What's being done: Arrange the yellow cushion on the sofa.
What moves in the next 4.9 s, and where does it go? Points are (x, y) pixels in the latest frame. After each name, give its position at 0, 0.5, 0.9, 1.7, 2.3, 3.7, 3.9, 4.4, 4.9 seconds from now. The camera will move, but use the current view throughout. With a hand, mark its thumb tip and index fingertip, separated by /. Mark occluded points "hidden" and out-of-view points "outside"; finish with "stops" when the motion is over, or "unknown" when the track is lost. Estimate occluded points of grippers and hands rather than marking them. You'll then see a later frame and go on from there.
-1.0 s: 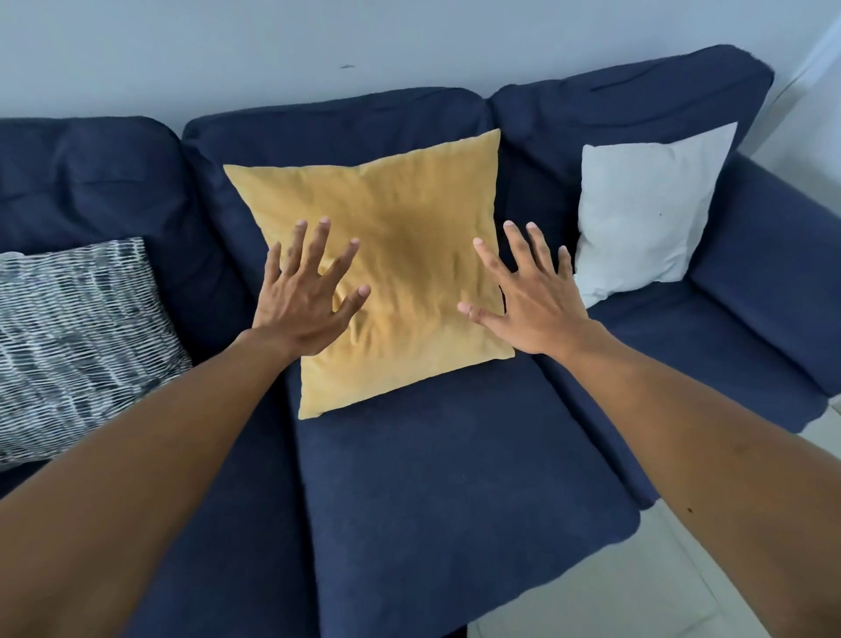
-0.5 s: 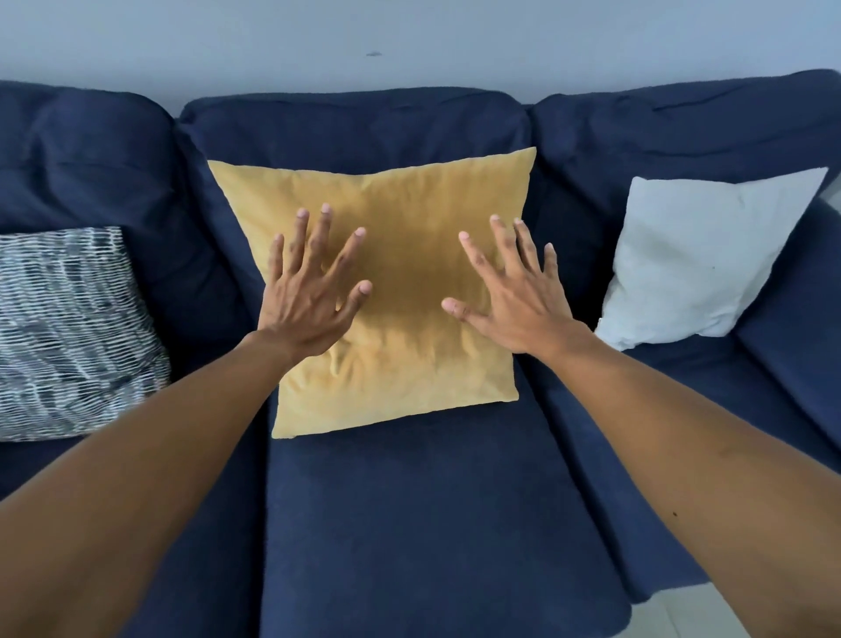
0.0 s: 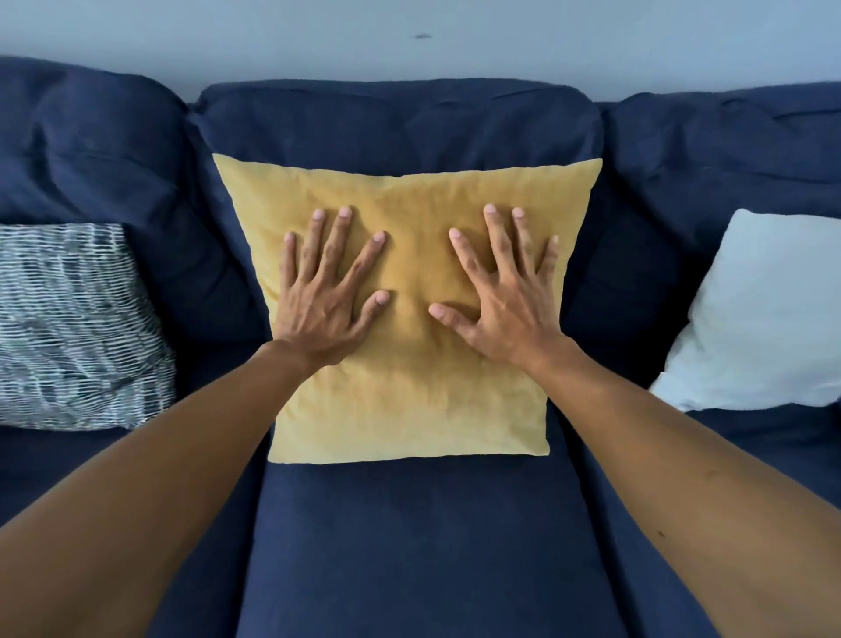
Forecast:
left hand: (383, 288)/(373, 232) (357, 260)/(338, 204) (317, 249)/(299, 193) (350, 219)/(343, 172) (367, 316)/(365, 259) (351, 252)/(351, 200) (336, 245)/(335, 196) (368, 271)/(371, 218) (559, 339)/(539, 267)
right hand: (433, 305)/(456, 231) (469, 271)/(491, 204) (513, 246)/(544, 185) (471, 227)/(499, 173) (462, 337)/(499, 259) (444, 255)/(464, 194) (458, 253)/(482, 194) (484, 296)/(527, 223) (698, 375)/(737, 285)

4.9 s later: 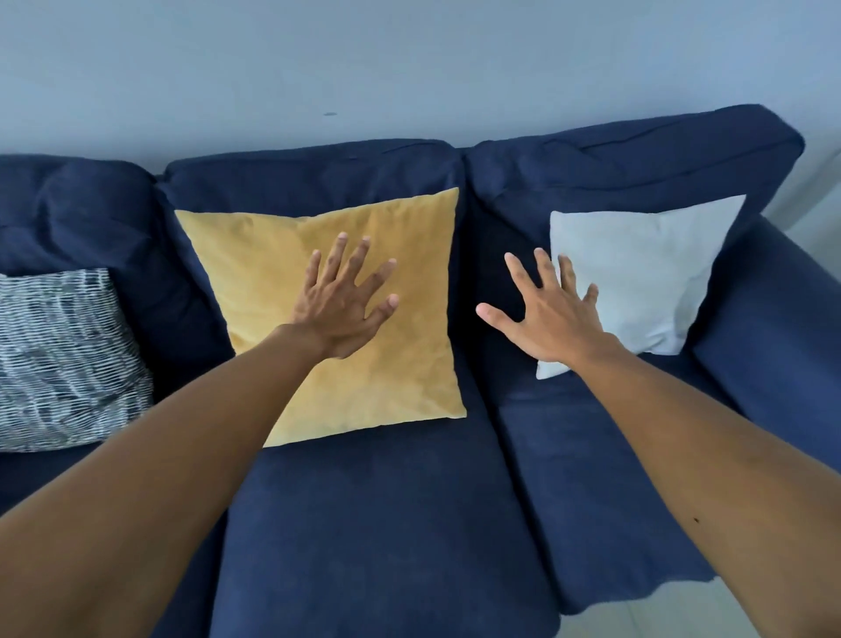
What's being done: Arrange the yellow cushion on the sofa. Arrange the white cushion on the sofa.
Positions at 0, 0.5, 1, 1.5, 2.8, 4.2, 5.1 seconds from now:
left hand: (396, 294)/(391, 257) (571, 300)/(556, 257) (642, 280)/(625, 242) (648, 272)/(636, 240) (605, 251)/(580, 225) (643, 257)/(625, 231) (616, 227)/(588, 206)
right hand: (484, 306)/(514, 254) (686, 323)/(708, 266) (747, 294)/(765, 247) (700, 286)/(712, 239) (695, 251)/(699, 214) (663, 254)/(659, 217) (676, 231)/(672, 201)

